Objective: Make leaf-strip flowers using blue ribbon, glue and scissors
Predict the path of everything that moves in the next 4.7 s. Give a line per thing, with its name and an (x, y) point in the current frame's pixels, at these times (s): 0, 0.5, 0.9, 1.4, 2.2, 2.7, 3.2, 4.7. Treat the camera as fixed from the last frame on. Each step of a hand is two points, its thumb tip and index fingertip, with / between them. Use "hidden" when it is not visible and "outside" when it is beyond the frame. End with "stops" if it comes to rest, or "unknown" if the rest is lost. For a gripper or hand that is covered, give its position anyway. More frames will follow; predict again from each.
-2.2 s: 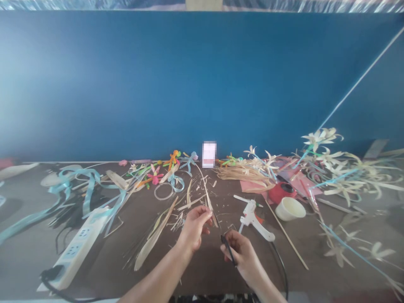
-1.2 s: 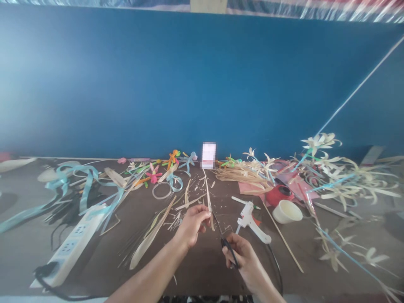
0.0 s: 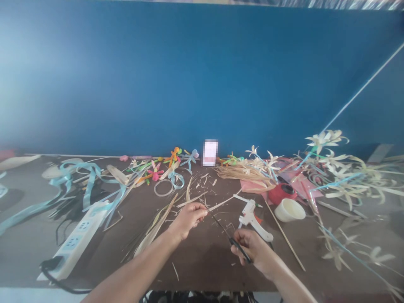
black-handled scissors: (231, 238) (228, 240) (225, 241) (223, 241) (222, 240) (222, 238) (222, 237) (227, 249)
pale dried leaf strip: (216, 206) (213, 211) (212, 212) (210, 215) (201, 209) (200, 208) (200, 209) (200, 222)
left hand: (206, 213)/(207, 215) (202, 209)/(201, 209) (200, 209)/(201, 209) (200, 209)/(201, 212) (199, 207)/(201, 211) (199, 208)/(201, 210) (201, 211)/(203, 211) (199, 229)/(198, 238)
right hand: (230, 247)/(240, 249) (226, 248)/(235, 248) (223, 247)/(233, 251) (221, 246)/(230, 251) (219, 245)/(228, 250) (222, 243)/(225, 249) (221, 243)/(227, 248) (227, 257)/(235, 253)

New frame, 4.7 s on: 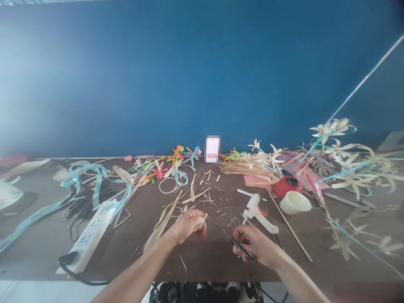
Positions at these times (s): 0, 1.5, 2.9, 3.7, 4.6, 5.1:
black-handled scissors: (232, 241) (219, 239) (221, 241) (221, 241) (217, 238) (218, 233)
pale dried leaf strip: (205, 216) (204, 213) (211, 212) (212, 213) (197, 202) (196, 204)
left hand: (204, 223)/(203, 232) (209, 213)/(210, 211) (213, 214)/(214, 217) (212, 213)/(213, 215) (199, 206)/(201, 203) (197, 206)/(199, 207)
right hand: (233, 248)/(240, 245) (227, 244)/(224, 239) (218, 216)/(218, 219) (216, 217)/(217, 224) (230, 250)/(226, 243) (230, 244)/(228, 240)

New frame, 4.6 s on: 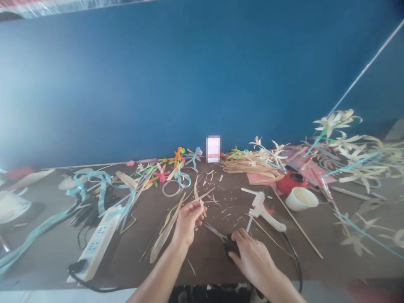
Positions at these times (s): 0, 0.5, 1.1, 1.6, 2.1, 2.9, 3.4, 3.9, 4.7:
black-handled scissors: (224, 239) (225, 234) (227, 225) (227, 227) (228, 229) (229, 232) stops
pale dried leaf strip: (201, 204) (200, 206) (204, 203) (205, 206) (205, 207) (205, 207) (205, 208) stops
right hand: (237, 251)/(234, 243) (237, 244)/(235, 241) (230, 231)/(231, 231) (232, 237)/(235, 234) (235, 240)/(237, 237) (234, 242)/(236, 240) (235, 243)/(238, 242) (235, 243)/(239, 243) (236, 243)/(241, 243)

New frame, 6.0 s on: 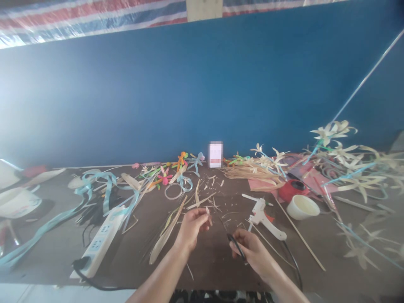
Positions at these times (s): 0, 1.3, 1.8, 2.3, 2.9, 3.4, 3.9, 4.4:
pale dried leaf strip: (208, 212) (203, 217) (212, 227) (217, 224) (213, 217) (213, 215) (213, 216) (214, 219)
left hand: (209, 215)/(210, 213) (207, 218)/(205, 214) (213, 226)/(211, 224) (217, 224)/(219, 223) (214, 219)/(213, 218) stops

